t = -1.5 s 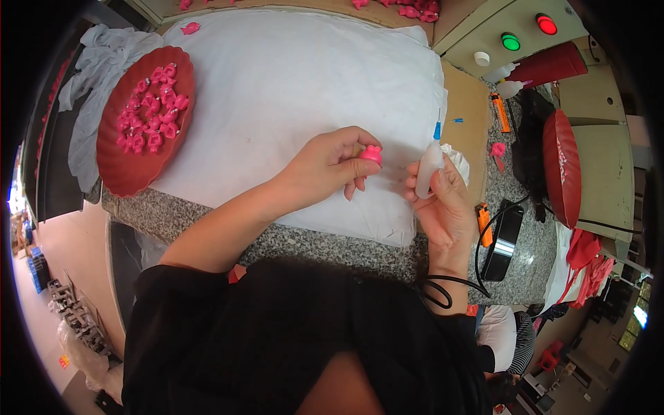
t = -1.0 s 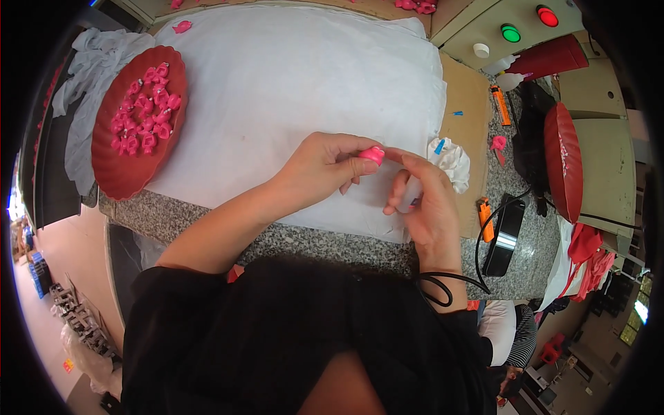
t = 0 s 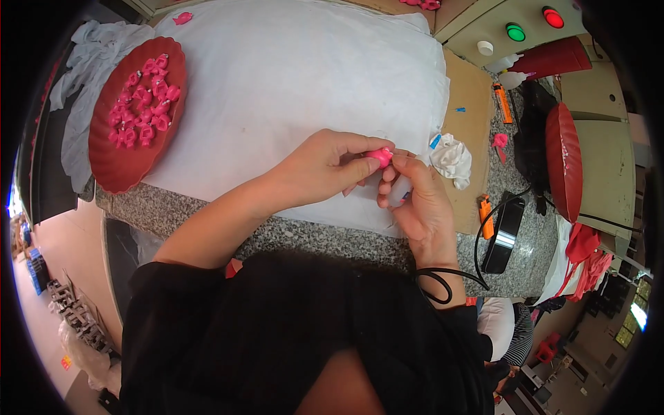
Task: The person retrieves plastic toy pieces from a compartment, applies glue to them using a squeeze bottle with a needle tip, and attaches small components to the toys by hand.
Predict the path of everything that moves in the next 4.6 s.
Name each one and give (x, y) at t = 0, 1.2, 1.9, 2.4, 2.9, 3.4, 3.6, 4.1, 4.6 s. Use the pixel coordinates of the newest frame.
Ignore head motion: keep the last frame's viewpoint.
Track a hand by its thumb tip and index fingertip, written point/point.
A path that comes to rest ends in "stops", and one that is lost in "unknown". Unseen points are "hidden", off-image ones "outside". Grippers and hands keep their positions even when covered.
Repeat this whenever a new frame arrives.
glue squeeze bottle with blue needle tip: (407, 183) (410, 173) (411, 173) (411, 173) (415, 171) (402, 184) stops
right hand: (398, 155)/(386, 157) (387, 160)/(382, 159) (385, 163)/(378, 159) (386, 164)/(379, 159) (390, 159)/(383, 159) (399, 153)/(392, 161) (398, 154)/(390, 162) (389, 159)/(378, 162) (390, 160)/(381, 166)

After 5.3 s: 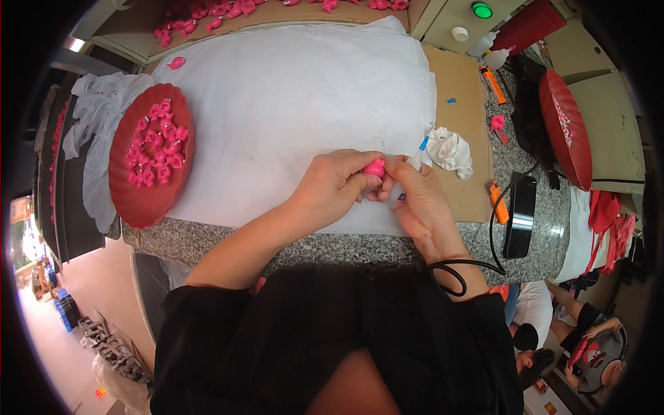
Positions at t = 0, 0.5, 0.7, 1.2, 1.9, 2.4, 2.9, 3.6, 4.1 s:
glue squeeze bottle with blue needle tip: (402, 185) (402, 185) (402, 185) (404, 184) (405, 184) (402, 185) (415, 180) (422, 175) (411, 184)
pink plastic toy: (375, 167) (375, 167) (375, 167) (376, 160) (180, 113) hidden hidden hidden hidden
pink plastic toy: hidden hidden hidden hidden hidden hidden (365, 57) (384, 161) (380, 164)
left hand: (379, 180)/(394, 161) (375, 178)/(389, 160) (377, 177)/(391, 161) (377, 167)/(391, 156) (185, 122)/(174, 105) (329, 13)/(317, 8) (364, 60)/(364, 57) (379, 157)/(385, 162) (369, 149)/(384, 164)
right hand: (390, 162)/(382, 173) (388, 163)/(382, 174) (388, 162)/(382, 174) (393, 157)/(387, 166) (394, 158)/(389, 162) (387, 162)/(381, 168) (400, 159)/(392, 159) (398, 160)/(393, 147) (381, 175)/(386, 159)

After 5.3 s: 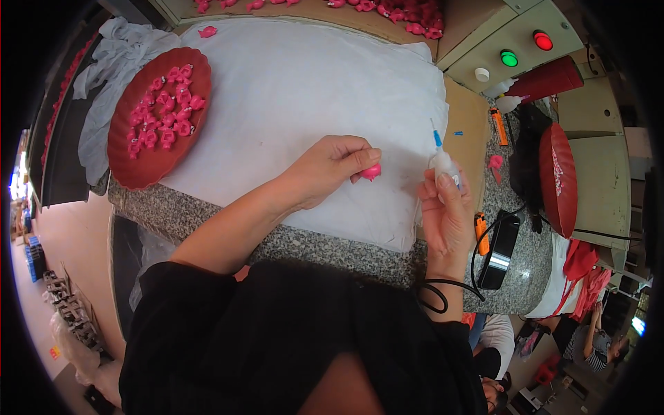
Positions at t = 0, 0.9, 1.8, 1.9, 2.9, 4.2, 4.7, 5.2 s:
glue squeeze bottle with blue needle tip: (447, 171) (450, 193) (415, 213) (423, 207) (437, 194) (406, 216) (437, 192) (416, 209)
right hand: (442, 174)/(443, 158) (445, 186)/(449, 177) (409, 202)/(427, 193) (415, 198)/(431, 188) (423, 189)/(435, 184) (385, 208)/(412, 197) (429, 185)/(439, 180) (396, 201)/(421, 189)

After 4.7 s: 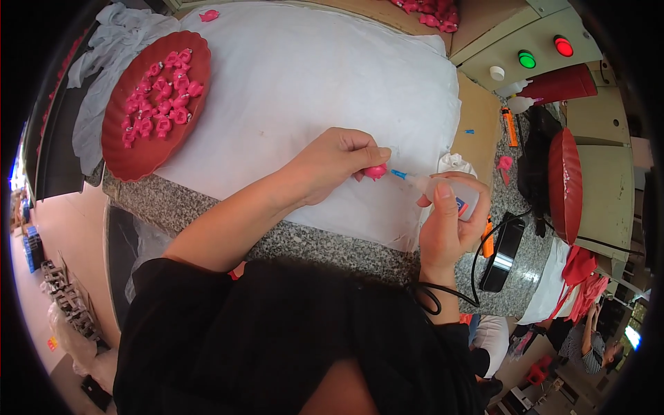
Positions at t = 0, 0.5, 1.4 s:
glue squeeze bottle with blue needle tip: (449, 194) (427, 211) (446, 177)
pink plastic toy: (376, 170) (376, 174) (380, 153)
right hand: (441, 186)/(452, 180) (407, 201)/(434, 191) (456, 177)/(447, 159)

